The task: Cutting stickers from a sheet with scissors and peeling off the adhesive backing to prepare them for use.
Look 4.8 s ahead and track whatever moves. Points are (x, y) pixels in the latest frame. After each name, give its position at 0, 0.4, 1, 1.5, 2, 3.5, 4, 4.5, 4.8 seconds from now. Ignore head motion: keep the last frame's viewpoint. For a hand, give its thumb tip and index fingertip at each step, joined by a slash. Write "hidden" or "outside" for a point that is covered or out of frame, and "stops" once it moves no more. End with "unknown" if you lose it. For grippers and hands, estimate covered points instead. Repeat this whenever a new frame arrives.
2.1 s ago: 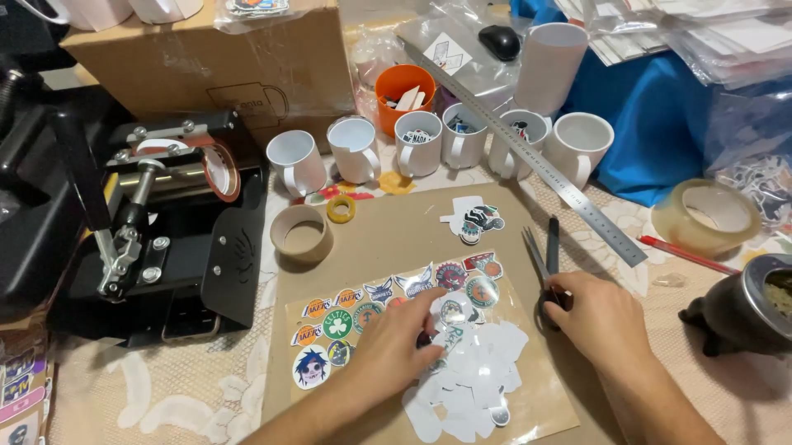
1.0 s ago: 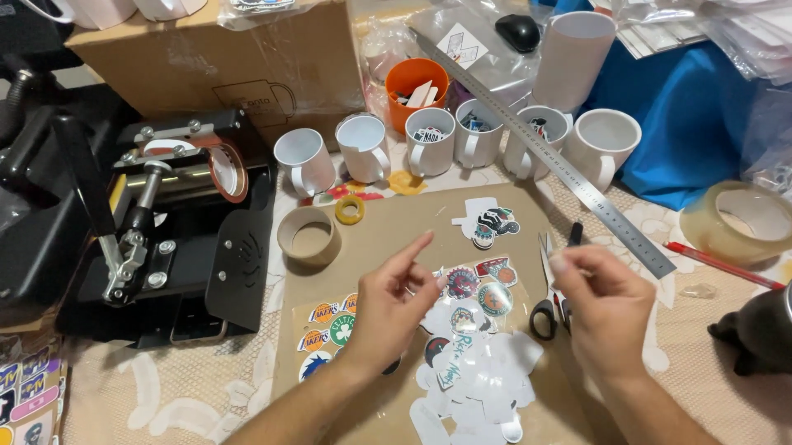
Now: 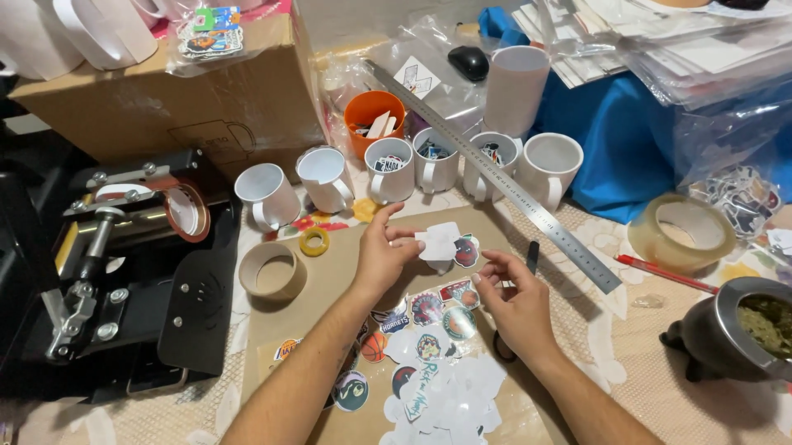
black metal-rimmed mate cup: (736, 330) (736, 330) (736, 330) (736, 330) (736, 330) (736, 330) (736, 330) (747, 338) (672, 396)
oblong black sticker with white backing: (433, 245) (435, 257) (436, 264) (441, 274) (446, 277) hidden (430, 403) stops
left hand: (420, 246)/(400, 202) (421, 250)/(403, 214) (423, 262)/(442, 258) (430, 277)/(450, 265) (431, 290)/(452, 270) (418, 416)/(448, 390) (427, 370)/(435, 349) (428, 308)/(422, 282) (407, 322)/(408, 291)
right hand: (477, 278)/(485, 253) (455, 263)/(477, 230) (455, 271)/(453, 267) (440, 276)/(448, 274) (448, 280)/(468, 251) unknown

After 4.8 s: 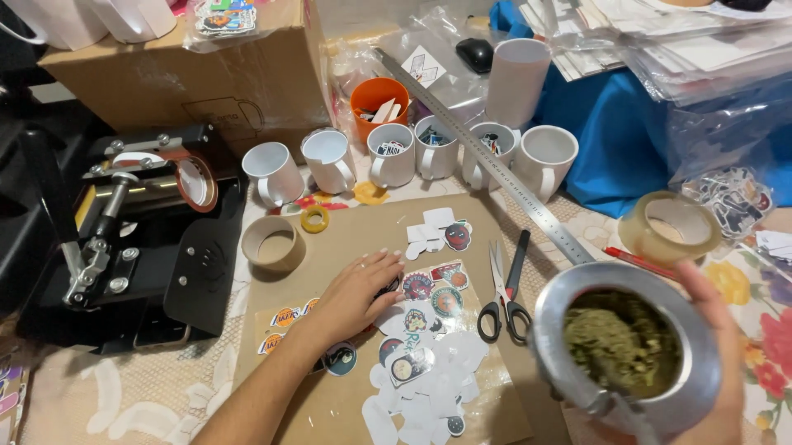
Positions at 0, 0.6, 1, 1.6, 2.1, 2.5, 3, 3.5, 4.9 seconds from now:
small yellow tape roll: (314, 220) (314, 220) (314, 220) (314, 220) (314, 220) (322, 215) (355, 232) (367, 261) (348, 294)
black metal-rimmed mate cup: (622, 349) (416, 421) hidden hidden (667, 339) stops
left hand: (400, 294)/(403, 267) (334, 291)/(338, 275) (325, 290)/(333, 281) (323, 289)/(332, 281) (322, 267)/(327, 257) (320, 227)/(319, 223) (351, 258)/(353, 242) (329, 287)/(345, 268) (327, 289)/(330, 258)
right hand: (680, 325)/(691, 275) (499, 418)/(494, 354) unknown

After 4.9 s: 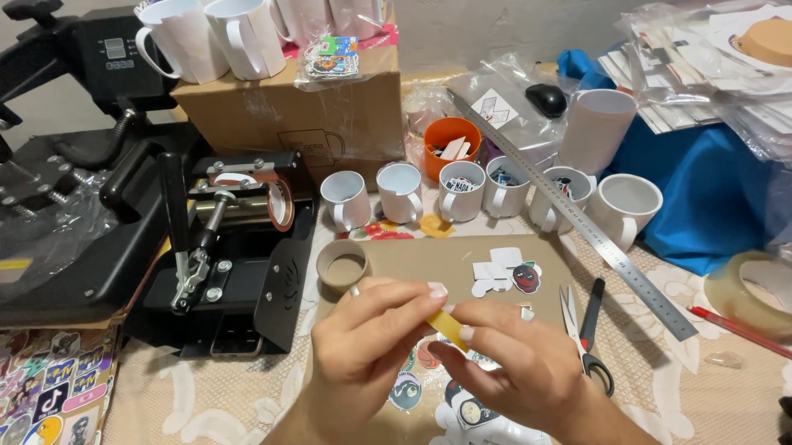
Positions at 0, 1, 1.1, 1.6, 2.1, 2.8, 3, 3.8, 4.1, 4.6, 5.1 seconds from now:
small yellow tape roll: (448, 328) (444, 328) (447, 323) (446, 321) (442, 313) (448, 320) (446, 319) (446, 316) (438, 310) (437, 310) (444, 319)
left hand: (424, 320)/(433, 290) (429, 320)/(401, 261) (435, 317)/(423, 270) (431, 311)/(441, 286) (435, 304)/(443, 280) (428, 309)/(441, 284) (427, 309)/(437, 288) (432, 304)/(437, 284) (433, 306)/(431, 278) (431, 300)/(433, 274) (425, 306)/(434, 283)
right hand: (438, 351)/(469, 332) (445, 359)/(479, 349) (450, 353)/(478, 342) (451, 344)/(468, 336) (442, 344)/(465, 330) (441, 341)/(454, 319) (441, 338)/(453, 325) (446, 332)/(459, 323) (443, 340)/(467, 327) (439, 331)/(455, 326) (436, 332)/(452, 322)

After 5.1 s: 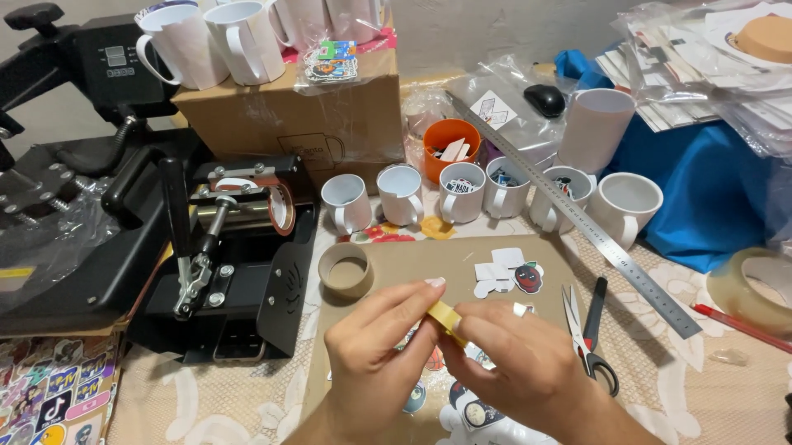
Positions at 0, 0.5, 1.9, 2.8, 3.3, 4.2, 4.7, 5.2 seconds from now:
small yellow tape roll: (447, 321) (443, 312) (441, 312) (441, 311) (466, 302) (455, 330) stops
left hand: (428, 308)/(436, 285) (447, 302)/(450, 288) (425, 303)/(438, 277) (444, 309)/(442, 281) (467, 327)/(451, 316) (440, 322)/(457, 305) stops
right hand: (439, 334)/(455, 324) (448, 332)/(466, 326) (445, 333)/(457, 324) (447, 339)/(455, 327) (447, 366)/(487, 308) (459, 354)/(470, 346) stops

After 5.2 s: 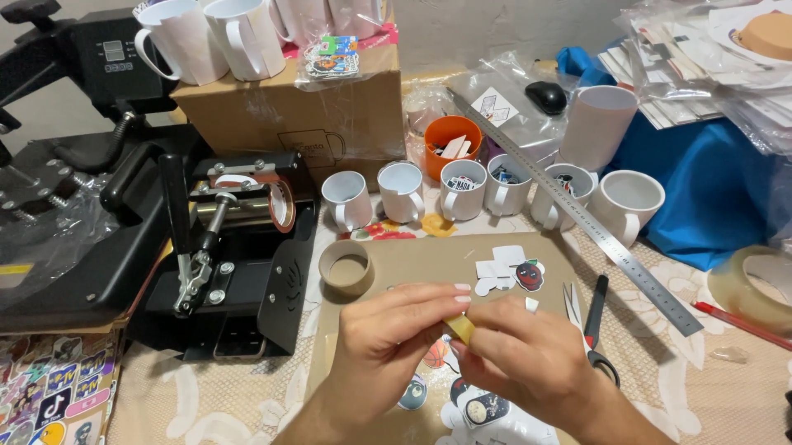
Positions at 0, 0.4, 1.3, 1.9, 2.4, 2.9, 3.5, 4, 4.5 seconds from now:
small yellow tape roll: (459, 326) (458, 329) (449, 325) (474, 302) (472, 304) (478, 306) (459, 300) (453, 307) (453, 307)
left hand: (448, 320)/(466, 304) (447, 320)/(465, 303) (435, 310)/(453, 302) (438, 309)/(442, 294) (433, 298)/(441, 305) (441, 311)/(450, 301) (459, 329)/(453, 270) (453, 318)/(443, 282) (453, 320)/(444, 285)
right hand: (461, 346)/(475, 346) (458, 343)/(475, 344) (449, 364)/(475, 315) (446, 326)/(487, 306) (450, 326)/(484, 311) (443, 341)/(496, 305) (455, 340)/(474, 288) (455, 343)/(472, 319) (457, 344)/(472, 325)

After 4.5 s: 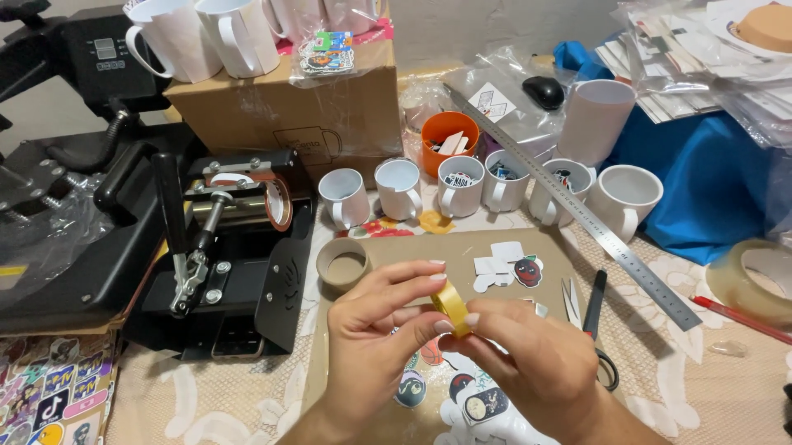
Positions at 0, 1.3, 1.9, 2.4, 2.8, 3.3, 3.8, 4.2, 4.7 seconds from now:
small yellow tape roll: (450, 307) (441, 319) (440, 324) (436, 321) (437, 325) (424, 314) (467, 313) (471, 314) (475, 312)
left hand: (450, 320)/(441, 284) (425, 309)/(431, 298) (406, 323)/(442, 311) (408, 321)/(436, 307) (401, 330)/(437, 310) (419, 302)/(417, 281) (429, 326)/(430, 295) (430, 318)/(434, 318) (422, 330)/(416, 302)
right hand: (454, 343)/(470, 325) (469, 364)/(477, 323) (485, 344)/(483, 348) (472, 357)/(517, 341) (485, 338)/(506, 349) (446, 367)/(452, 320) (454, 342)/(468, 315) (456, 343)/(469, 325) (457, 342)/(476, 319)

